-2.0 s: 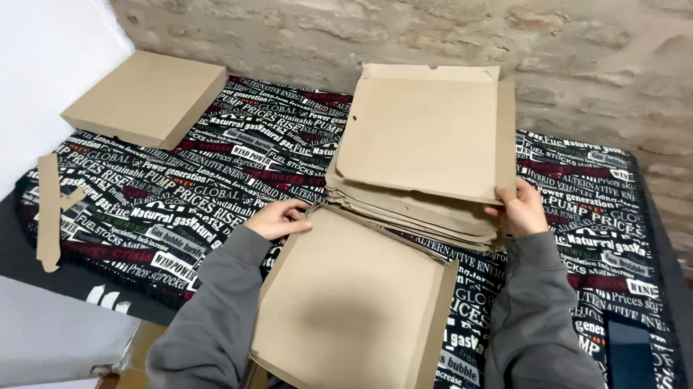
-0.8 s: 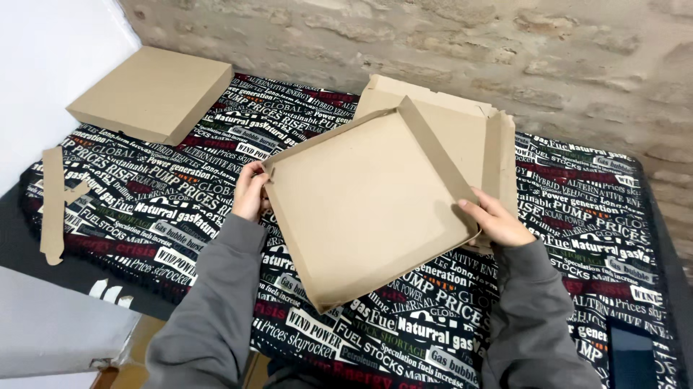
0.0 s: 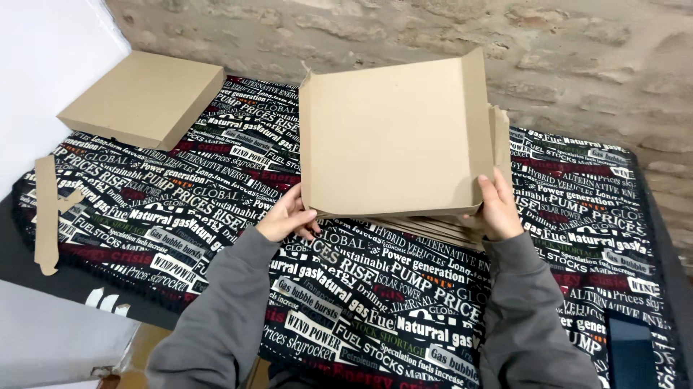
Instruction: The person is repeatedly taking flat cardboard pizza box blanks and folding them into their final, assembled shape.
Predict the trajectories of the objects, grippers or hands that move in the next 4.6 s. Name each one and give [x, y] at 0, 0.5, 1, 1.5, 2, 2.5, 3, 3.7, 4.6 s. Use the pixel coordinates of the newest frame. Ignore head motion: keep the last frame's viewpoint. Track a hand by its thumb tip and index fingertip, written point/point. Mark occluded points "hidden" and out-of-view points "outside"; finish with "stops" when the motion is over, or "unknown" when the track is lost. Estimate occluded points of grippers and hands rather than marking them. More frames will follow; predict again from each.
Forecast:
brown cardboard pizza box base: [392, 140] [378, 133] [382, 113] [418, 134] [422, 150] [419, 150] [415, 147] [416, 150] [423, 152]
brown cardboard pizza box lid: [142, 95] [142, 95] [142, 95] [142, 95] [142, 95] [142, 95] [142, 95] [133, 86] [217, 71]
left hand: [313, 214]/[313, 179] [305, 206]/[303, 176] [302, 196]/[299, 172] [340, 154]/[336, 123] [355, 190]/[343, 160] [358, 202]/[342, 161] [357, 207]/[341, 158] [173, 141]/[151, 108] [198, 145]/[193, 128]
right hand: [483, 177]/[486, 163] [464, 191]/[461, 161] [467, 192]/[474, 148] [475, 212]/[484, 180] [467, 209]/[481, 194] [442, 209]/[449, 188] [392, 158]/[408, 132] [379, 161]/[394, 143] [386, 161]/[404, 140]

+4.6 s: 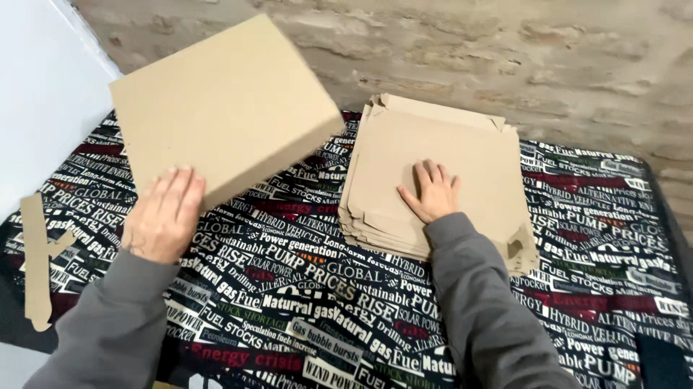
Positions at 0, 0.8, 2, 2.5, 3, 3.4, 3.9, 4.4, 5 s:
brown cardboard pizza box base: [437, 176] [646, 311] stops
brown cardboard pizza box lid: [222, 113] [440, 359] [454, 191] [453, 188] [467, 206] [462, 212] [471, 203] [478, 194] [495, 200]
left hand: [204, 193]/[198, 178] outside [343, 232]/[349, 219] [335, 227]/[348, 218] [375, 285]/[367, 212] [380, 304]/[373, 217] [365, 261]/[363, 211] [365, 264]/[349, 211] [370, 247]/[362, 214]
right hand: [400, 189]/[417, 165] [517, 252]/[506, 239] [536, 273]/[535, 253] [542, 275]/[536, 252] [535, 283]/[535, 255] [538, 271]/[535, 257] [539, 289]/[540, 265] [527, 285]/[545, 265] [553, 284]/[564, 268]

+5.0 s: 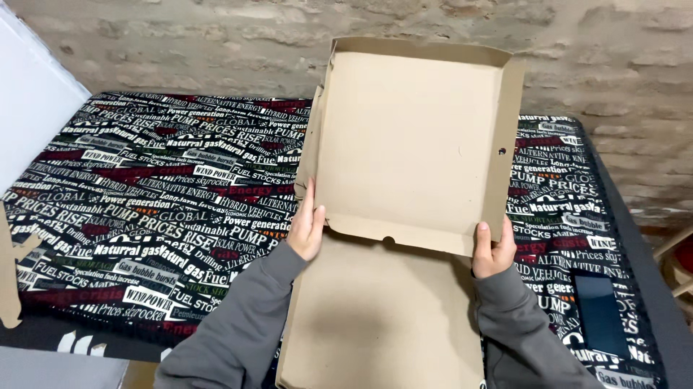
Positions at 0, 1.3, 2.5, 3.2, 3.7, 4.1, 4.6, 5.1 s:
brown cardboard pizza box lid: [416, 146] [413, 137] [356, 206] [372, 184] [401, 142] [385, 147] stops
brown cardboard pizza box base: [381, 317] [381, 317] [381, 317] [381, 317] [375, 308] [375, 308] [371, 326] [390, 228]
left hand: [321, 207]/[312, 179] [323, 221]/[304, 175] [242, 175]/[241, 160] [242, 170]/[265, 172] [316, 225]/[308, 224] [308, 233]/[314, 220] [320, 239]/[323, 239] [289, 182]/[292, 180]
right hand: [484, 222]/[493, 206] [483, 227]/[493, 211] [460, 233]/[460, 218] [474, 221]/[480, 206] [473, 183]/[482, 171] [440, 195]/[451, 180] [455, 191]/[467, 174] [548, 187]/[528, 176]

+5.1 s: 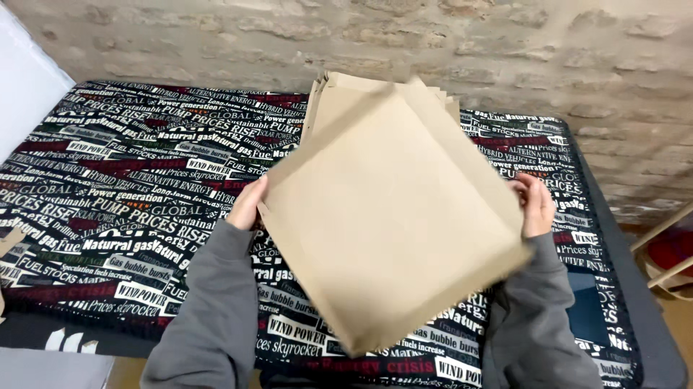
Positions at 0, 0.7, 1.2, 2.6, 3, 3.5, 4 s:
brown cardboard pizza box base: [392, 216] [369, 124] [378, 117] [375, 131] [373, 120] stops
left hand: [288, 172]/[289, 171] [295, 210]/[293, 175] [295, 207]/[304, 183] [328, 188]/[319, 160] [327, 186]/[318, 157] [288, 168]/[296, 146] [265, 158]/[285, 147]
right hand: [537, 181]/[518, 171] [441, 210]/[442, 179] [425, 217]/[442, 175] [423, 155]/[434, 124] [347, 148]/[364, 121] [348, 152]/[363, 127] [348, 153]/[362, 129]

